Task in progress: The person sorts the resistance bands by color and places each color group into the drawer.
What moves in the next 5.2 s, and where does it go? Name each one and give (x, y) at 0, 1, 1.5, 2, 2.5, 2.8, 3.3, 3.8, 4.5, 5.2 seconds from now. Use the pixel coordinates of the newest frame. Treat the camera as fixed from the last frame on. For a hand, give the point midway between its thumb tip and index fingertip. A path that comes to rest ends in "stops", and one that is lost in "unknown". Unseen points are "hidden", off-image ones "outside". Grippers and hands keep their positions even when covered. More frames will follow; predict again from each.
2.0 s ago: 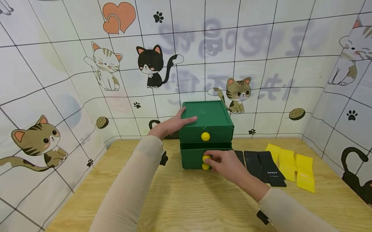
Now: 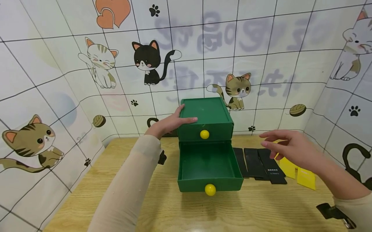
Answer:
yellow resistance band: (306, 176) (305, 169) hidden hidden hidden (301, 136) (261, 144) (239, 164) (229, 163) (223, 161)
right hand: (264, 140) (310, 153) unknown

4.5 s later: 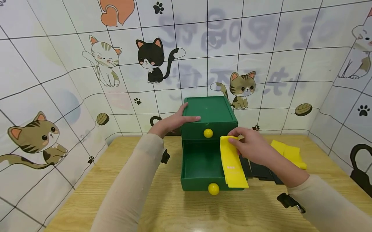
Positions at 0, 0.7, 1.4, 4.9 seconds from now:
right hand: (231, 141) (229, 146) (261, 132) unknown

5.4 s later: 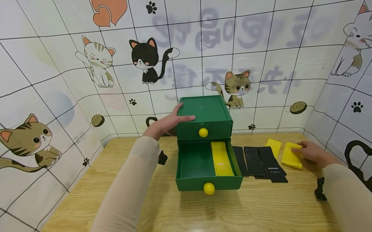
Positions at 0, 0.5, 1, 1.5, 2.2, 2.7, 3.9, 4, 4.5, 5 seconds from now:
yellow resistance band: hidden hidden (273, 118) (236, 131) (204, 162) (205, 168) (205, 161) stops

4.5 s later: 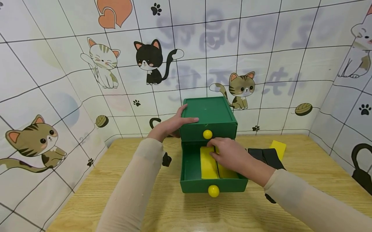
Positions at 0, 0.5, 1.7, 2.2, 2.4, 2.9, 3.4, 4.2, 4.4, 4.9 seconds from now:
yellow resistance band: (279, 148) (279, 148) (279, 148) (278, 150) (278, 148) (281, 139) (281, 127) (252, 130) (241, 131) (212, 142)
right hand: (211, 151) (234, 138) (285, 138) (283, 143) (284, 145) (289, 131) (289, 114) (258, 109) (247, 111) (216, 125)

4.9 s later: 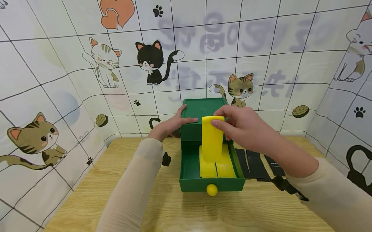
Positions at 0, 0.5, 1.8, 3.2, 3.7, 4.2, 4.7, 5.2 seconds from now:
green drawer with yellow knob: (212, 183) (212, 183) (212, 183) (209, 167) (206, 149) stops
green drawer with yellow knob: hidden hidden hidden hidden (205, 162) (205, 162) (205, 170) (207, 179)
yellow resistance band: (213, 139) (193, 156) (190, 163) (191, 152) hidden hidden hidden hidden
right hand: (216, 124) (197, 141) (194, 150) (210, 175) (209, 158) (208, 166) (208, 177) (207, 190)

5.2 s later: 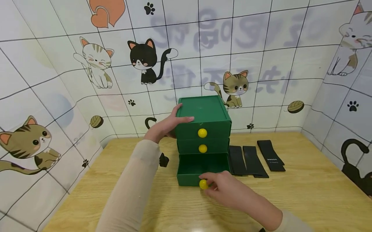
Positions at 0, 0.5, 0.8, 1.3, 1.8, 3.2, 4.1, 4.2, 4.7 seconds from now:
green drawer with yellow knob: (203, 177) (203, 178) (203, 186) (206, 194) stops
black resistance band: (271, 156) (271, 156) (271, 156) (271, 156) (271, 156) hidden (232, 156) (228, 159) (222, 172)
right hand: (204, 189) (204, 189) (206, 197) (209, 206) (253, 151) unknown

